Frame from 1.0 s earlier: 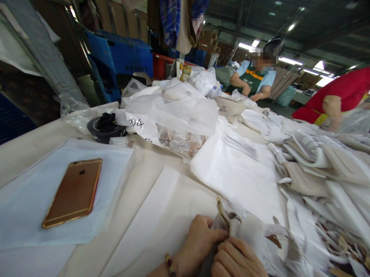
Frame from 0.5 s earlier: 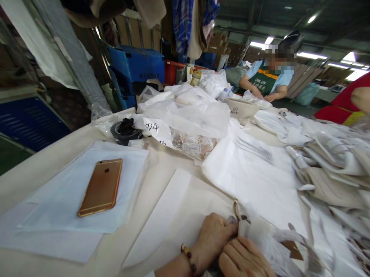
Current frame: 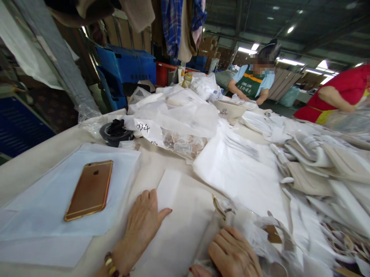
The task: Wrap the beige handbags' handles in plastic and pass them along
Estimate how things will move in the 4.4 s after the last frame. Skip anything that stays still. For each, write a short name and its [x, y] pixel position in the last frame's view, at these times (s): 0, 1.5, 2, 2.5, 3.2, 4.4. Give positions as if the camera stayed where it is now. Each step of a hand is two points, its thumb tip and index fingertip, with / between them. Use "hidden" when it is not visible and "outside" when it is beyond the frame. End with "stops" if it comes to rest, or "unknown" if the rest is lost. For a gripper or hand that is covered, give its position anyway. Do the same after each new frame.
beige handbag with straps: [231, 254] [248, 247] [238, 250] [213, 275] outside outside
translucent white plastic wrapping strip: [162, 202] [217, 217] [218, 216] [211, 231] [198, 256] [194, 258]
left hand: [163, 207]/[156, 198] [212, 229]/[207, 235] [214, 241]/[202, 240] [218, 243]/[220, 240] [205, 269]/[217, 250] unknown

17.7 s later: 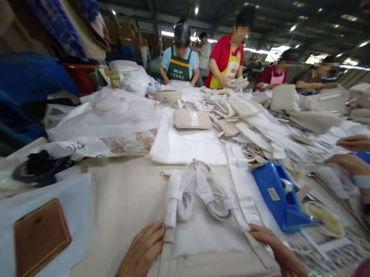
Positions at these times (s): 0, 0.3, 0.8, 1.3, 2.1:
beige handbag with straps: [211, 260] [209, 257] [209, 242] [208, 247] [205, 240]
translucent white plastic wrapping strip: [172, 202] [175, 195] [177, 195] [183, 191] [182, 188]
right hand: outside/[254, 237] [259, 268]/[250, 240] [252, 253]/[237, 231] [251, 255]/[247, 244] [234, 223]/[235, 216]

